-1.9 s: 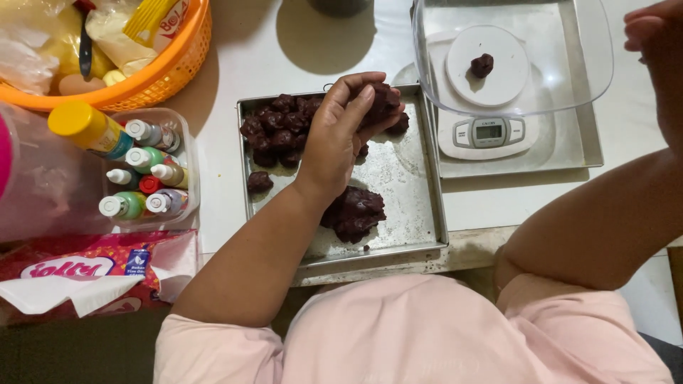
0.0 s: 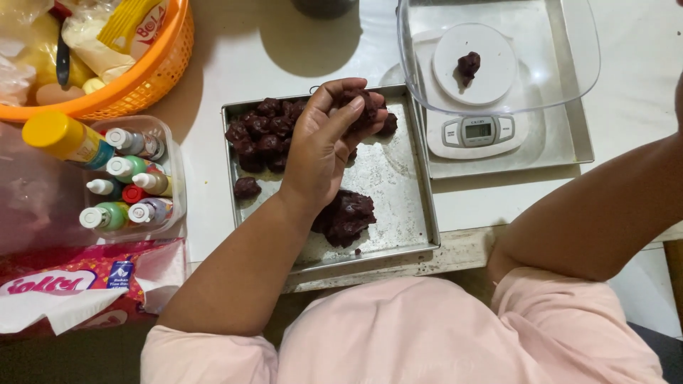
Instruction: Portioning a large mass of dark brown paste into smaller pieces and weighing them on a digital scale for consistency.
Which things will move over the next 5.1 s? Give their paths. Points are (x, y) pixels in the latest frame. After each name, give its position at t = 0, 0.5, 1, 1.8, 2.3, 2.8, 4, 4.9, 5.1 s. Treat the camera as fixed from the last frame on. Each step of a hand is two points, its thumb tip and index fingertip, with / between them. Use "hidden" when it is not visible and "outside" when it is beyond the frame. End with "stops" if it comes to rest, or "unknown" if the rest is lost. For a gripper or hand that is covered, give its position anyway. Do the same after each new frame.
large handful of dark brown paste: (361, 109) (361, 110) (367, 110) (383, 122) (373, 117) (371, 115) stops
small dark brown paste ball: (468, 65) (468, 65) (468, 65) (468, 65) (468, 65) (468, 65) (468, 65) (452, 84) (459, 70)
tiny bit of brown paste: hidden hidden hidden hidden (485, 52) (449, 92) (449, 92) hidden hidden
left hand: (358, 103)/(364, 88) (360, 103)/(364, 87) (364, 104)/(374, 87) (389, 127)/(394, 108) (373, 113)/(375, 99) stops

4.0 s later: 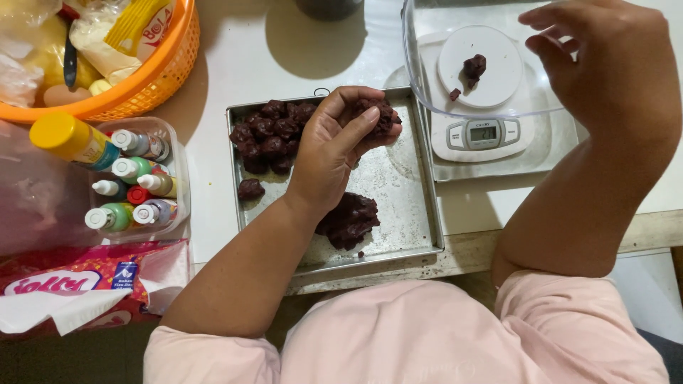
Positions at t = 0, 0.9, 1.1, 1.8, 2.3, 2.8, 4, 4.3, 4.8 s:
large handful of dark brown paste: (376, 117) (375, 118) (373, 118) (378, 123) (372, 127) (367, 129) (369, 122) (374, 125) (367, 126)
small dark brown paste ball: (475, 67) (458, 85) (465, 71) (442, 85) (403, 107) (401, 113) (515, 26) (412, 112) (401, 113)
left hand: (376, 113)/(379, 100) (374, 112)/(378, 99) (374, 113)/(378, 99) (380, 116)/(381, 106) (386, 120)/(381, 121) (386, 123)/(379, 128) (368, 104)/(373, 115) (379, 116)/(389, 103) (383, 119)/(390, 105)
right hand: (531, 42)/(525, 22) (463, 97)/(459, 94) (476, 74)/(456, 62) (456, 76)/(442, 52) (396, 123)/(398, 94) (391, 127)/(389, 103) (493, 46)/(500, 12) (411, 127)/(408, 96) (391, 127)/(398, 101)

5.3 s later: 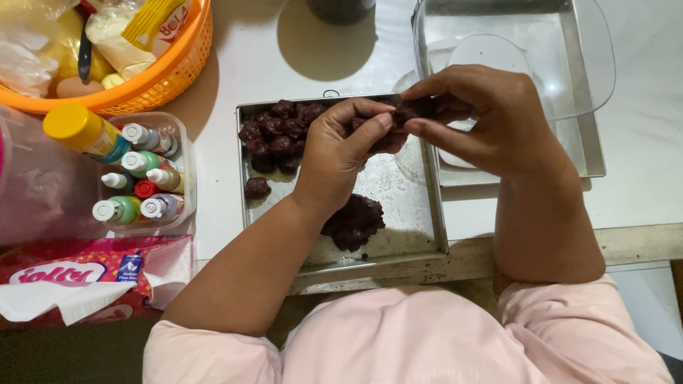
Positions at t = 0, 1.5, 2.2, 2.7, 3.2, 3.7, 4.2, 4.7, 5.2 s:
large handful of dark brown paste: (382, 127) (379, 124) (376, 123) (376, 121) (371, 121) (374, 115) (361, 111) (375, 110) (383, 111)
small dark brown paste ball: (416, 110) (580, 26) (468, 89) (468, 89) (468, 89) (468, 89) (461, 91) (465, 60) (407, 94)
left hand: (387, 120)/(393, 114) (383, 112)/(391, 103) (376, 107)/(383, 103) (381, 111)/(390, 99) (394, 131)/(391, 104) (378, 108)/(383, 94) (363, 98)/(373, 92) (369, 104)/(379, 85) (385, 114)/(389, 91)
right hand: (406, 127)/(407, 95) (540, 18)/(550, 25) (513, 46)/(504, 21) unknown

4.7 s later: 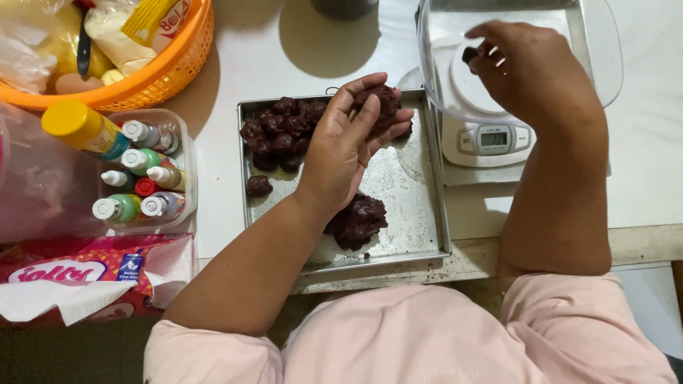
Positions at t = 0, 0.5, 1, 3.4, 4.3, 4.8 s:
large handful of dark brown paste: (379, 107) (387, 108) (389, 113) (379, 116) (336, 88) (342, 81)
small dark brown paste ball: (472, 55) (414, 90) (428, 84) (490, 77) (492, 55) (374, 112)
left hand: (373, 101)/(383, 81) (389, 112)/(393, 88) (390, 110)/(394, 91) (382, 107)/(389, 93) (320, 87)/(326, 65) (330, 87)/(330, 61)
right hand: (477, 62)/(469, 38) (409, 114)/(404, 92) (434, 82)/(424, 57) unknown

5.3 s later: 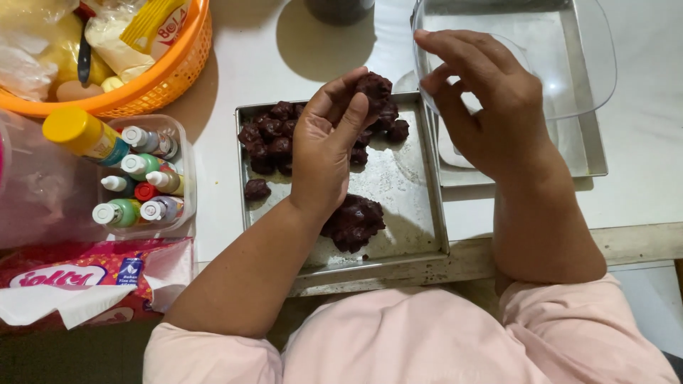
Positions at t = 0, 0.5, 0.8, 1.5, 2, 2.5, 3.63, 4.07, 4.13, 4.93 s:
large handful of dark brown paste: (374, 94) (396, 114) (395, 117) (394, 119) (389, 116) (388, 117) (385, 116) (383, 117) (384, 117) (398, 119)
small dark brown paste ball: hidden hidden (417, 121) (421, 100) (457, 78) (505, 52) (478, 84) stops
left hand: (362, 101)/(364, 74) (394, 125)/(391, 100) (395, 126)/(395, 108) (387, 119)/(393, 103) (381, 112)/(389, 99) (382, 112)/(390, 99) (376, 108)/(387, 98) (378, 108)/(386, 100) (377, 109)/(386, 100) (394, 122)/(403, 96)
right hand: (429, 76)/(421, 43) (392, 136)/(384, 101) (398, 137)/(395, 109) (420, 109)/(407, 77) (472, 72)/(446, 61) (503, 66)/(496, 45) unknown

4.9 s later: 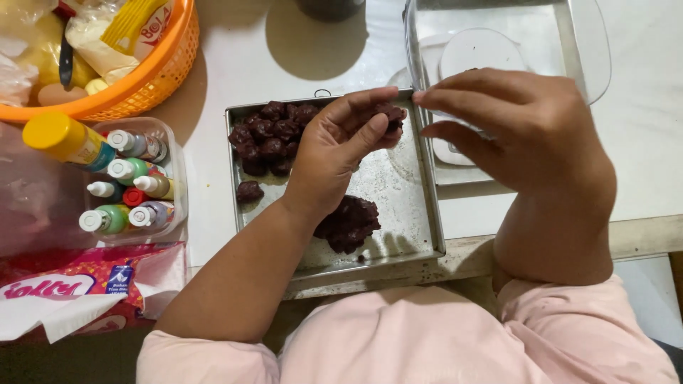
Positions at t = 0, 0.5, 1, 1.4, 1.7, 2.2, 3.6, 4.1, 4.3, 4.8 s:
large handful of dark brown paste: (388, 118) (384, 126) (379, 119) (380, 118) (379, 119) (376, 116) (375, 115) (374, 115) (374, 115) (356, 105)
small dark brown paste ball: (470, 81) (470, 81) (470, 81) (470, 81) (470, 81) (470, 81) (469, 79) (451, 76) (455, 51) (442, 72)
tiny bit of brown paste: hidden hidden (464, 69) (470, 67) (443, 86) (443, 86) (443, 86) (442, 85) hidden hidden
left hand: (384, 122)/(393, 94) (389, 130)/(392, 111) (376, 119)/(377, 107) (375, 118)/(377, 107) (375, 119)/(377, 106) (373, 117)/(373, 105) (371, 117)/(371, 106) (370, 116)/(370, 105) (369, 115)/(371, 104) (352, 105)/(350, 92)
right hand: (425, 128)/(426, 99) (398, 133)/(400, 119) (467, 63)/(475, 62) (489, 67)/(476, 65) (503, 51)/(494, 49) (559, 25)/(553, 26) (477, 85)/(468, 78) (461, 77)/(447, 75) (473, 50)/(447, 36) (434, 80)/(430, 61)

